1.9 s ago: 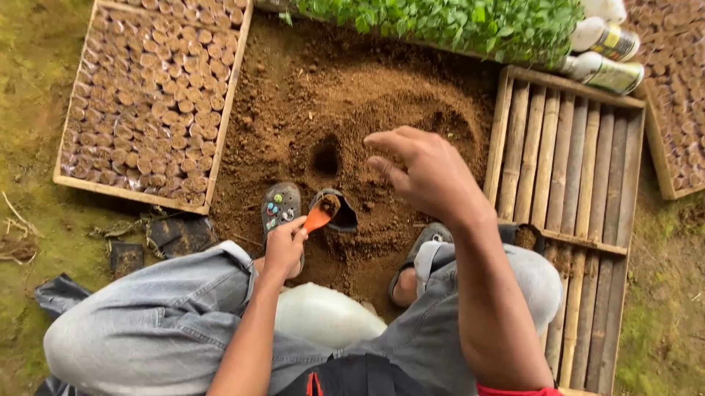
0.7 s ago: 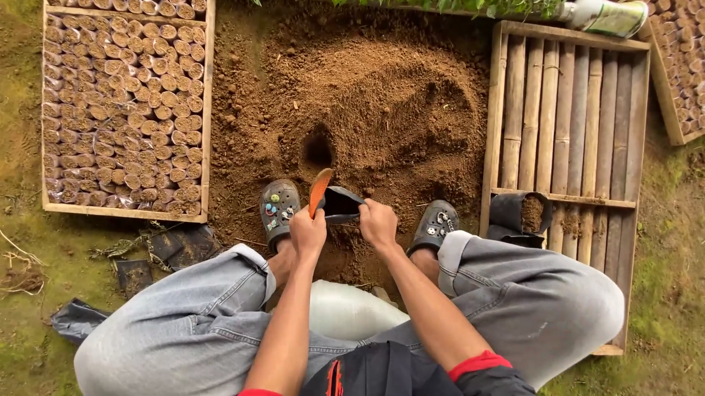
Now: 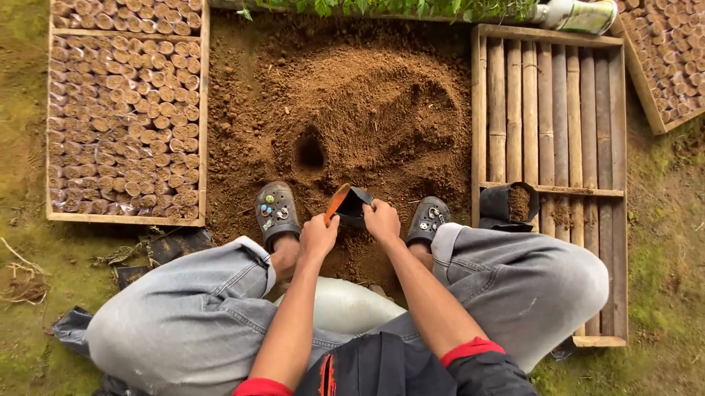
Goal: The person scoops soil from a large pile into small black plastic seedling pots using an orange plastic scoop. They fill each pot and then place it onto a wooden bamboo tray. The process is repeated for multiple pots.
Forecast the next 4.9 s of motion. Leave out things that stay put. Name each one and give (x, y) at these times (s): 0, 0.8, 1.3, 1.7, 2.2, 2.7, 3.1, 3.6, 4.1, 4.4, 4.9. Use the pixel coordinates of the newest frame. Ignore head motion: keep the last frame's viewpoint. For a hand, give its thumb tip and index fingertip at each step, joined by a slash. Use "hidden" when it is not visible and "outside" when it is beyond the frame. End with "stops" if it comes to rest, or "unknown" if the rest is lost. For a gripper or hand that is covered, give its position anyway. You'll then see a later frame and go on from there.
orange plastic scoop: (335, 205) (363, 211) (350, 207) (333, 200) (384, 172) (416, 208) (365, 193) (401, 175) (395, 166) (374, 227) (354, 215)
black plastic seedling pot: (355, 207) (348, 205) (351, 205) (354, 203) (354, 203) (354, 203) (353, 205) (380, 186) stops
left hand: (335, 216)/(331, 231) (359, 226)/(350, 238) (346, 221)/(343, 226) (338, 200)/(346, 200) (346, 203)/(346, 197) (339, 217)/(336, 214) (341, 197)/(334, 203) (362, 188)/(360, 198) (354, 190)/(343, 192) (328, 208)/(313, 219) (332, 212)/(322, 216)
right hand: (367, 205)/(370, 217) (369, 207)/(372, 206) (365, 200)/(367, 212) (360, 198)/(357, 209) (393, 190)/(385, 185) (420, 216)/(423, 218) (364, 204)/(372, 206) (406, 190)/(402, 197) (402, 175)/(396, 182) (378, 228)/(388, 231) (357, 216)/(358, 228)

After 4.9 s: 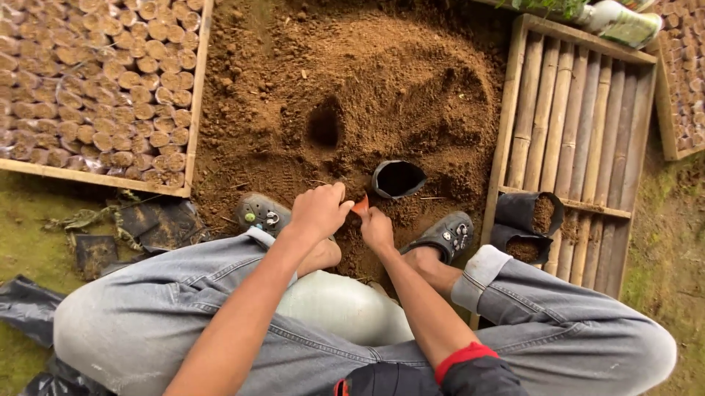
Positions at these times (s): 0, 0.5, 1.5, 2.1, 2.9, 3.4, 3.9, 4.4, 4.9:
orange plastic scoop: (361, 207) (380, 195) (364, 211) (371, 196) (376, 224) (348, 199) (374, 195) (358, 209) (354, 198)
left hand: (350, 203)/(337, 206) (345, 199)/(335, 201) (338, 191)/(329, 194) (338, 194)/(328, 195) (333, 193)/(325, 193) (336, 192)/(326, 189) (335, 196)/(327, 192) stops
right hand: (365, 208)/(364, 221) (388, 206)/(381, 216) (371, 220)/(369, 222) (381, 204)/(372, 208) (383, 231)/(386, 231) (351, 202)/(348, 208) (384, 203)/(377, 201) (368, 220)/(361, 221) (363, 207)/(361, 206)

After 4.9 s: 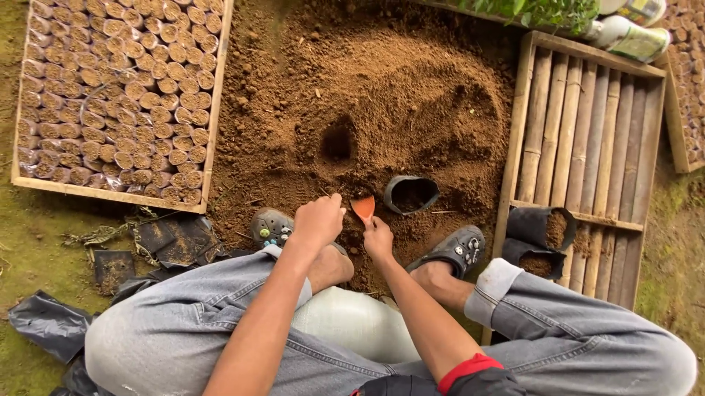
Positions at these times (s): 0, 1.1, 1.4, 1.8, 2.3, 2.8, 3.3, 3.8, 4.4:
orange plastic scoop: (365, 210) (402, 210) (373, 232) (370, 230) (360, 212) (399, 206) (374, 235) (366, 210) (381, 203)
right hand: (374, 219)/(371, 218) (406, 220)/(390, 224) (383, 241)/(378, 239) (377, 237)/(376, 236) (367, 220)/(365, 215) (406, 221)/(393, 220) (382, 246)/(377, 244) (373, 218)/(373, 216) (385, 215)/(380, 210)

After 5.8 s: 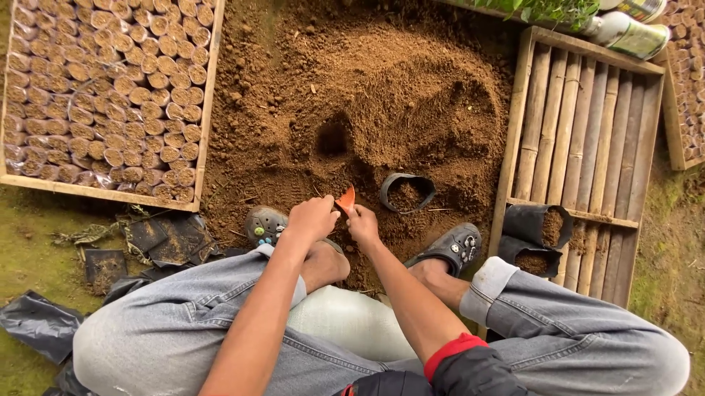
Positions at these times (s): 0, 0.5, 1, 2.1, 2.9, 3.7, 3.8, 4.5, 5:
orange plastic scoop: (347, 202) (378, 196) (402, 211) (362, 210) (354, 192) (372, 204) (375, 206) (341, 192) (355, 190)
left hand: (337, 213)/(330, 208) (338, 213)/(330, 204) (339, 215)/(330, 208) (350, 191)/(354, 193) (351, 204)/(354, 207) (364, 216)/(362, 210) (370, 219)/(368, 210) (338, 205)/(339, 203) (349, 207)/(350, 202)
right hand: (353, 208)/(350, 207) (386, 209)/(373, 209) (408, 217)/(395, 226) (436, 226)/(431, 196) (466, 186)/(462, 156) (429, 170)/(431, 152) (427, 171)/(428, 150) (434, 173)/(435, 151) (439, 171)/(442, 151)

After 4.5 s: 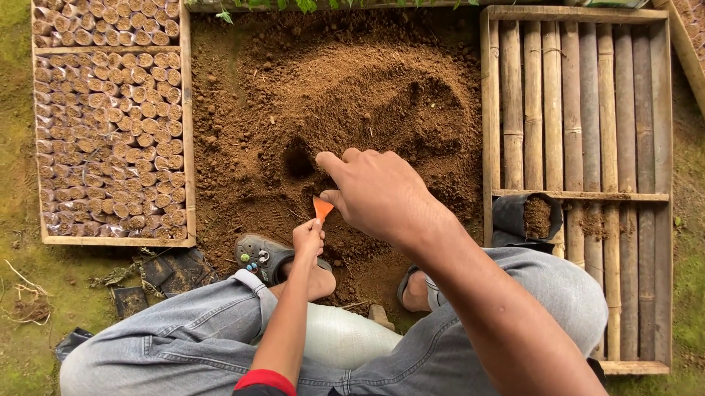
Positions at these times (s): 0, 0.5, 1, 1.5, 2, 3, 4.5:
orange plastic scoop: (322, 209) (328, 206) (342, 223) (320, 212) (322, 206) (347, 224) (359, 231)
left hand: (318, 222)/(322, 220) (323, 224)/(327, 218) (340, 236)/(340, 224) (315, 228)/(318, 225) (320, 221)/(325, 217) (340, 232)/(349, 249) (353, 232)/(358, 252)

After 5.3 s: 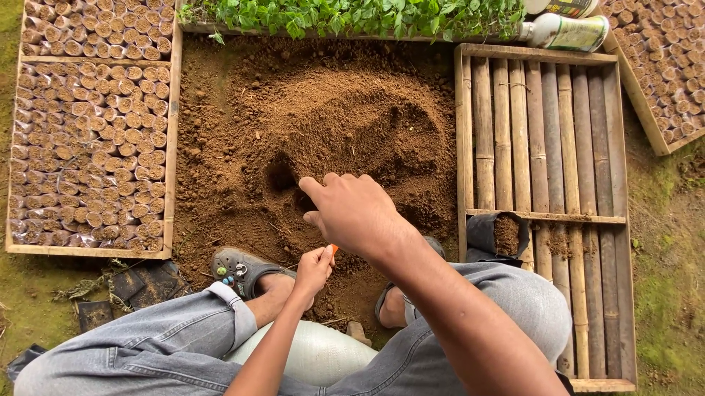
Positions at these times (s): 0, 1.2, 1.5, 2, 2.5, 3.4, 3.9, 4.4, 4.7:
orange plastic scoop: (334, 249) hidden hidden (340, 252) (332, 236) (324, 225) (307, 195) (332, 191) (324, 167)
left hand: (329, 247)/(334, 266) (335, 251)/(340, 268) (337, 252)/(340, 268) (337, 248)/(337, 266) (325, 242)/(328, 261) (320, 236)/(326, 254) (325, 213)/(319, 229) (337, 217)/(335, 226) (332, 198)/(329, 209)
right hand: (304, 215)/(309, 190) (301, 221)/(309, 200) (298, 221)/(302, 195) (303, 220)/(309, 195) (308, 210)/(313, 184) (307, 211)/(317, 190) (370, 195)/(385, 192) (372, 209)/(372, 213) (372, 195)/(368, 205)

